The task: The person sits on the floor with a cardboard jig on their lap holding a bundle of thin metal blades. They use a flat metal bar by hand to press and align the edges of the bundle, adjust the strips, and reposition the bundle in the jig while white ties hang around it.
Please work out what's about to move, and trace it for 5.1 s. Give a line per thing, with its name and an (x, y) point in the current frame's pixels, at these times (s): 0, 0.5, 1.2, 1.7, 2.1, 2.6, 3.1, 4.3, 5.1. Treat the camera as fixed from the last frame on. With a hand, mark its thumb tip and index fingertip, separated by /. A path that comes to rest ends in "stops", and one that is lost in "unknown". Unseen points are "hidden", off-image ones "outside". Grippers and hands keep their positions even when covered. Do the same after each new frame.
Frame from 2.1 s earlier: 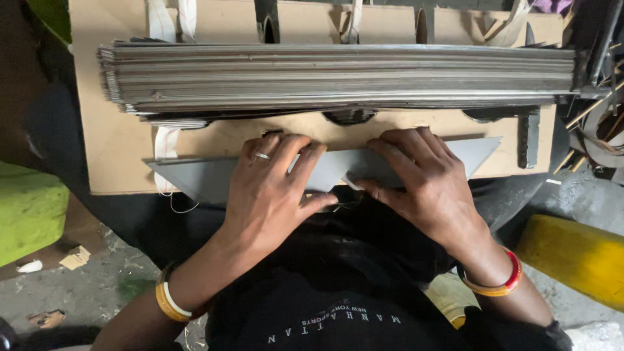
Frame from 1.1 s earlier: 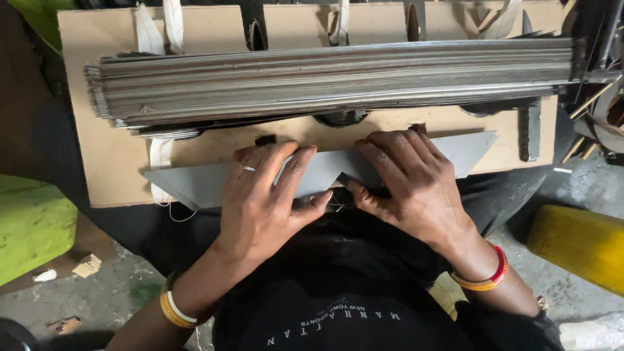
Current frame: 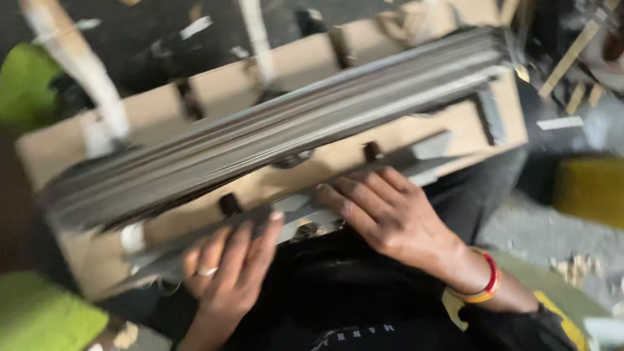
thin gray notched metal strip: (297, 203) (317, 173) (319, 168) (323, 155) (308, 148) (306, 146) (296, 148) (292, 147) hidden
left hand: (261, 230)/(273, 216) (271, 208)/(282, 186) (287, 196)/(294, 175) (300, 181)/(305, 162) (279, 164)/(280, 157) (278, 161)/(277, 160) (241, 184)/(242, 172) (227, 179)/(222, 179) (311, 225)/(280, 185)
right hand: (358, 210)/(335, 184) (535, 84)/(527, 88) (523, 85)/(522, 94) (515, 83)/(518, 92) (507, 99)/(494, 81) (506, 108)/(492, 92) (462, 109)/(449, 101) (448, 108)/(434, 109) (331, 205)/(330, 167)

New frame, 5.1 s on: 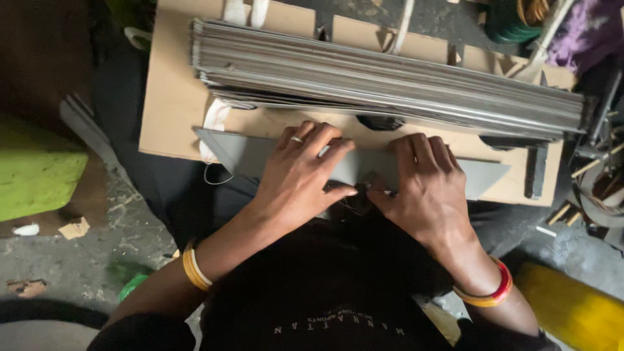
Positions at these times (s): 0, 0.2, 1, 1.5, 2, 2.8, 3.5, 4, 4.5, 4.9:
thin gray notched metal strip: (359, 165) (375, 167) (373, 127) (371, 122) (377, 123) (371, 121) (366, 122) (371, 121) (370, 125) (375, 119)
left hand: (351, 193)/(349, 144) (353, 178)/(356, 148) (219, 84)/(214, 82) (209, 89)/(200, 89) (254, 110)/(248, 100) (250, 95)/(253, 104) (272, 102)/(268, 112) (265, 98)/(269, 105) (261, 98)/(271, 100) (302, 120)/(298, 104)
right hand: (374, 185)/(396, 150) (381, 184)/(406, 156) (402, 141)/(399, 131) (388, 137)/(404, 121) (429, 132)/(442, 135) (440, 135)/(441, 133) (452, 143)/(448, 139) (452, 142)/(447, 137) (447, 140)/(447, 137) (435, 153)/(438, 141)

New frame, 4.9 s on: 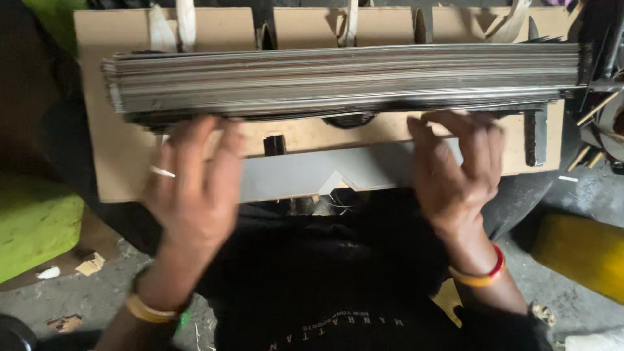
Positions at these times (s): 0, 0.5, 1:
left hand: (254, 135)/(244, 121) (328, 189)/(311, 145) (300, 191)/(311, 171)
right hand: (410, 137)/(409, 126) (356, 181)/(365, 142) (403, 182)/(402, 163)

